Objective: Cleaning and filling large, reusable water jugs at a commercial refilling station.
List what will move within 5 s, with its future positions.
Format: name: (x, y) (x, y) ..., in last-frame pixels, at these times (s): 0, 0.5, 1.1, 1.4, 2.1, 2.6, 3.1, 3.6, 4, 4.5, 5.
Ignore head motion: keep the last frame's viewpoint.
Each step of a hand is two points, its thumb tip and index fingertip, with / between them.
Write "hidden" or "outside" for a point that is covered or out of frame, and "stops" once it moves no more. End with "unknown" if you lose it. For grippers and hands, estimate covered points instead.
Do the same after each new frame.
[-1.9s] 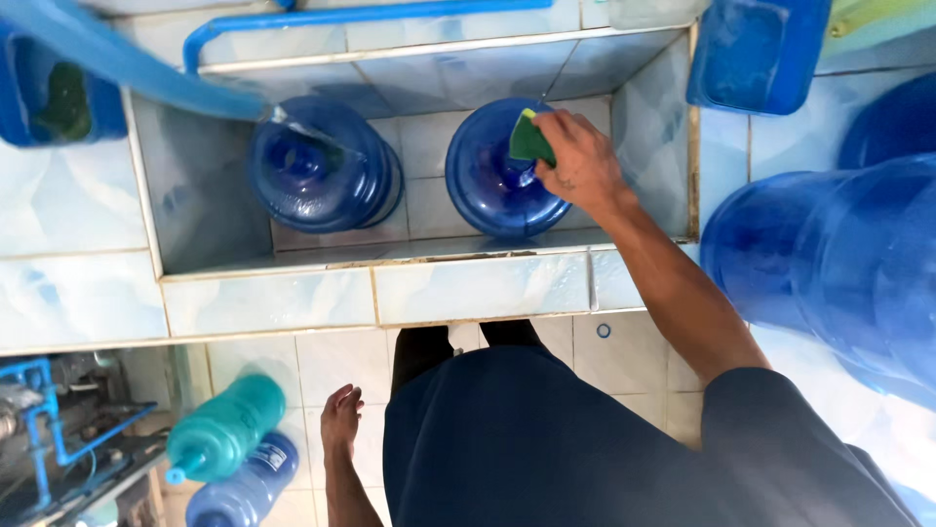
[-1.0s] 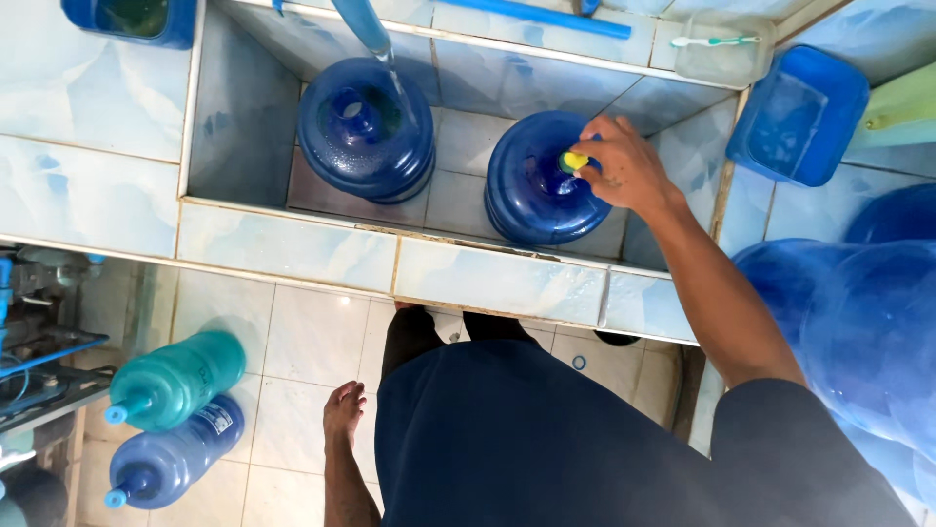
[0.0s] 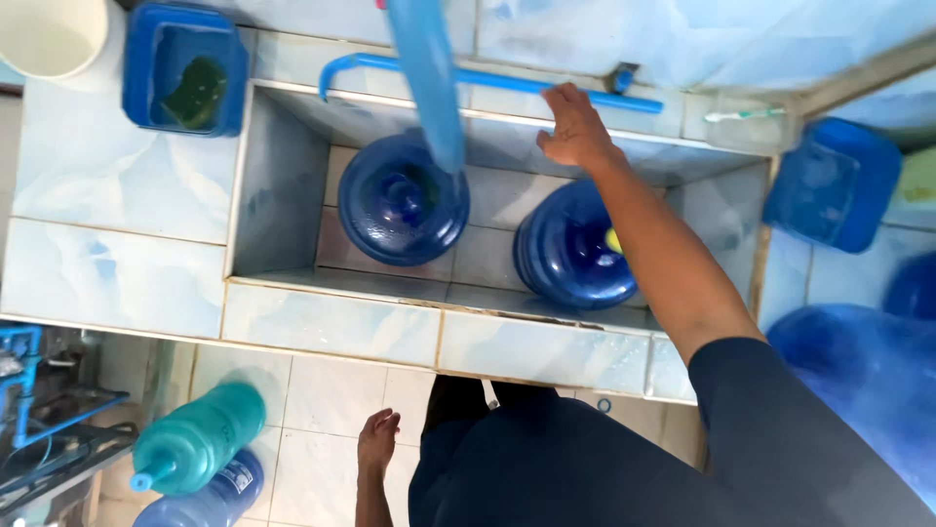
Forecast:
large blue water jug: (573, 246) (573, 246) (573, 246) (599, 240) (632, 246) (596, 297) (600, 305) (604, 315) (616, 318) (583, 311) (611, 323)
yellow and green sponge: (613, 240) (613, 240) (613, 240) (613, 240) (623, 292) (632, 335) (586, 247) (591, 254) (582, 234) (574, 234) (608, 232)
blue pipe with bent tip: (490, 79) (483, 103) (679, 316) (684, 396) (700, 495) outside outside outside (589, 494) (570, 506) (579, 480)
left hand: (396, 417)/(394, 413) (378, 414)/(377, 413) (578, 243)/(608, 285) (606, 222)/(635, 249) (670, 253)/(695, 289) (632, 397)/(630, 387) (620, 463)/(604, 445) (622, 477)/(603, 461) (613, 479)/(593, 455) (606, 477)/(592, 462) (600, 489)/(583, 469)
right hand: (541, 133)/(546, 93) (531, 118)/(537, 115) (665, 396)/(680, 391) (663, 468)/(653, 460) outside/(686, 519) outside outside outside (576, 523)/(568, 504) outside/(554, 516) (569, 524)/(563, 499)

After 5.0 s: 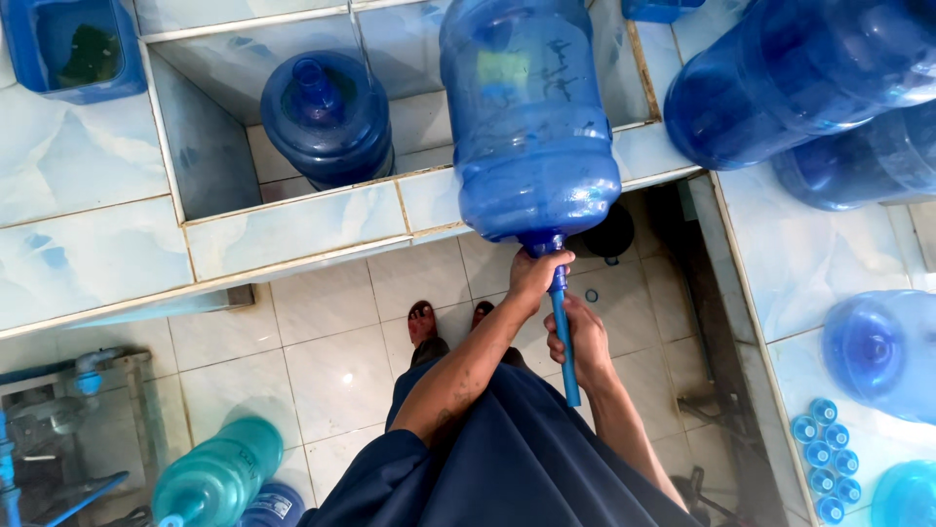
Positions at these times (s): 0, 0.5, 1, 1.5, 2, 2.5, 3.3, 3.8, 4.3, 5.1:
large blue water jug: (528, 120) (524, 117) (524, 115) (521, 112) (524, 110) (522, 112) (520, 110) (515, 104) (514, 108) (522, 109)
yellow and green sponge: (502, 69) (498, 69) (496, 66) (489, 67) (466, 64) (516, 63) (487, 62) (514, 45) (509, 55) (508, 58)
blue pipe with bent tip: (550, 237) (547, 235) (549, 224) (540, 225) (535, 219) (551, 214) (537, 217) stops
left hand: (576, 257)/(559, 256) (569, 261)/(554, 256) (569, 260)/(555, 258) (568, 261)/(558, 260) (570, 264)/(560, 264) (568, 263)/(558, 262) (558, 262)/(547, 259) (553, 262)/(548, 263) (556, 264)/(553, 267) (562, 255)/(553, 259)
right hand: (565, 302)/(554, 294) (556, 315)/(547, 303) (562, 310)/(542, 304) (556, 308)/(551, 289) (552, 307)/(543, 297) (550, 303)/(546, 292) (541, 302)/(533, 294) stops

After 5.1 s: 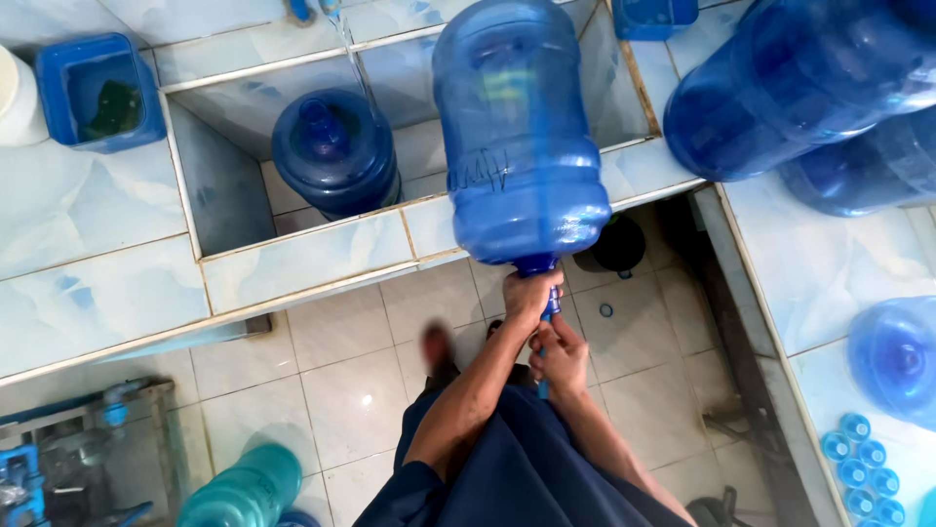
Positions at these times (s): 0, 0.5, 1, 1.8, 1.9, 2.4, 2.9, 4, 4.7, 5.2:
yellow and green sponge: (506, 83) (522, 81) (507, 87) (469, 96) (475, 91) (473, 105) (482, 113) (472, 103) (480, 105) (492, 88)
blue pipe with bent tip: (543, 231) (547, 232) (540, 233) (531, 241) (530, 238) (528, 245) (548, 276) (535, 249) (539, 273) (534, 245)
right hand: (543, 326)/(539, 316) (542, 324)/(537, 315) (539, 322)/(536, 311) (550, 329)/(545, 318) (540, 322)/(535, 314) (539, 330)/(535, 321) (567, 366)/(562, 341) (548, 337)/(541, 328) (558, 355)/(558, 338) (543, 327)/(533, 326)

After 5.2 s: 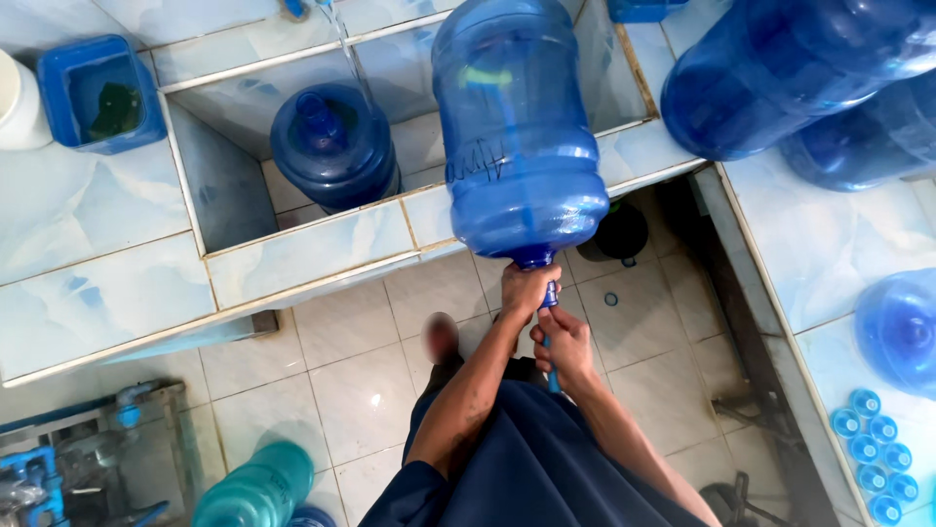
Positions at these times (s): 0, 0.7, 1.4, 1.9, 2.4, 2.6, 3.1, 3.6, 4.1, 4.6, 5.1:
yellow and green sponge: (486, 75) (475, 73) (466, 61) (511, 29) (482, 81) (535, 35) (488, 91) (492, 88) (469, 115) (484, 112) (483, 113)
blue pipe with bent tip: (532, 231) (523, 231) (517, 220) (540, 210) (534, 235) (555, 208) (554, 235) (550, 234) (535, 239) (552, 245) (555, 248)
left hand: (564, 274)/(557, 276) (561, 274)/(555, 277) (559, 267)/(557, 263) (561, 254)/(561, 255) (569, 268)/(561, 270) (568, 262)/(565, 266) (578, 269)/(572, 271) (575, 276)/(572, 277) (580, 274)/(574, 279) (583, 274)/(578, 275) (587, 274)/(572, 272)
right hand: (543, 312)/(534, 312) (539, 317)/(533, 312) (547, 310)/(537, 301) (545, 308)/(539, 299) (541, 314)/(537, 312) (551, 313)/(538, 319) (561, 337)/(568, 314) (555, 328)/(554, 318) (566, 336)/(572, 313) (586, 353)/(591, 322) (583, 344)/(588, 313)

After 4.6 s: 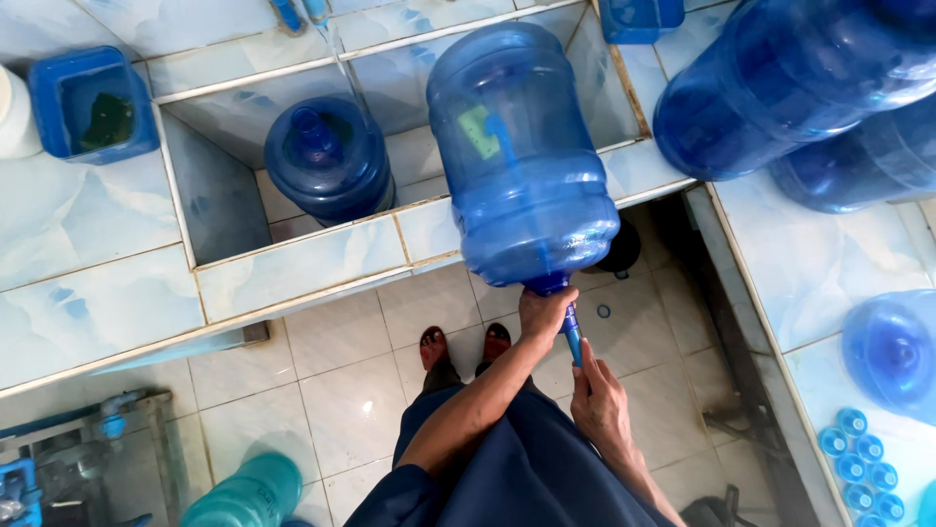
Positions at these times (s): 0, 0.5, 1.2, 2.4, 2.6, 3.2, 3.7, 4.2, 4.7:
large blue water jug: (522, 155) (522, 157) (512, 159) (523, 155) (524, 156) (515, 158) (492, 151) (505, 143) (514, 153)
yellow and green sponge: (480, 132) (478, 132) (460, 142) (491, 123) (488, 131) (437, 136) (435, 84) (517, 50) (490, 65)
blue pipe with bent tip: (546, 263) (548, 267) (544, 265) (546, 264) (549, 275) (540, 259) (518, 258) (541, 247) (524, 246)
left hand: (576, 294)/(571, 294) (581, 293)/(565, 292) (580, 291)/(572, 290) (583, 301)/(562, 293) (588, 299)/(571, 293) (585, 296)/(576, 297) (561, 291)/(554, 291) (566, 289)/(562, 291) (558, 288)/(554, 278)
right hand: (579, 372)/(584, 342) (576, 363)/(581, 333) (584, 359)/(586, 330) (570, 353)/(574, 331) (576, 364)/(580, 344) (580, 340)/(583, 342) (552, 331)/(545, 351) (556, 330)/(542, 349) (547, 329)/(534, 351)

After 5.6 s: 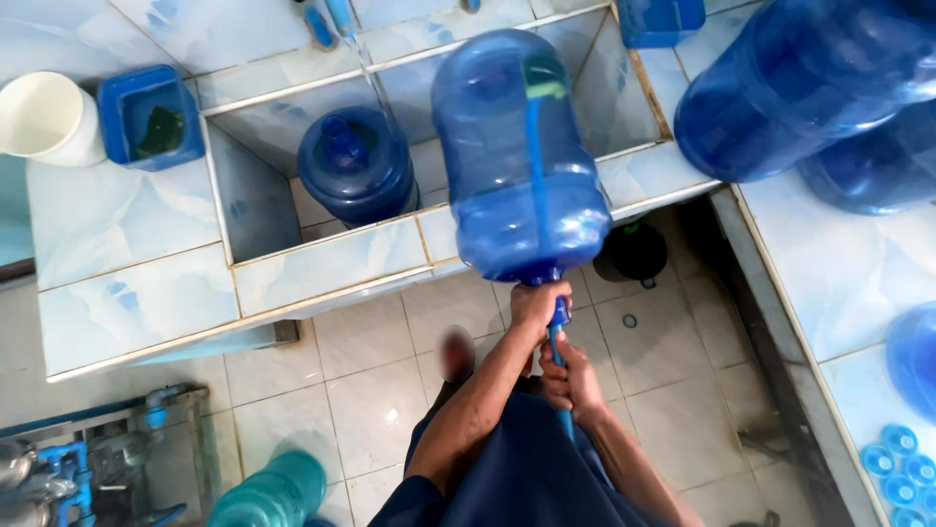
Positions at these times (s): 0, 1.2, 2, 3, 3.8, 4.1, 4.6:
large blue water jug: (519, 158) (523, 154) (512, 152) (517, 152) (505, 153) (494, 162) (510, 155)
yellow and green sponge: (544, 79) (542, 72) (533, 71) (448, 96) (460, 181) (480, 180) (485, 173)
blue pipe with bent tip: (546, 256) (547, 254) (547, 258) (534, 265) (581, 316) (580, 313) (570, 299)
right hand: (560, 330)/(545, 353) (541, 371)/(553, 363) (546, 366)/(558, 358) (550, 370)/(556, 365) (602, 383)/(619, 397) (604, 376)/(608, 360) (587, 354)/(591, 341)

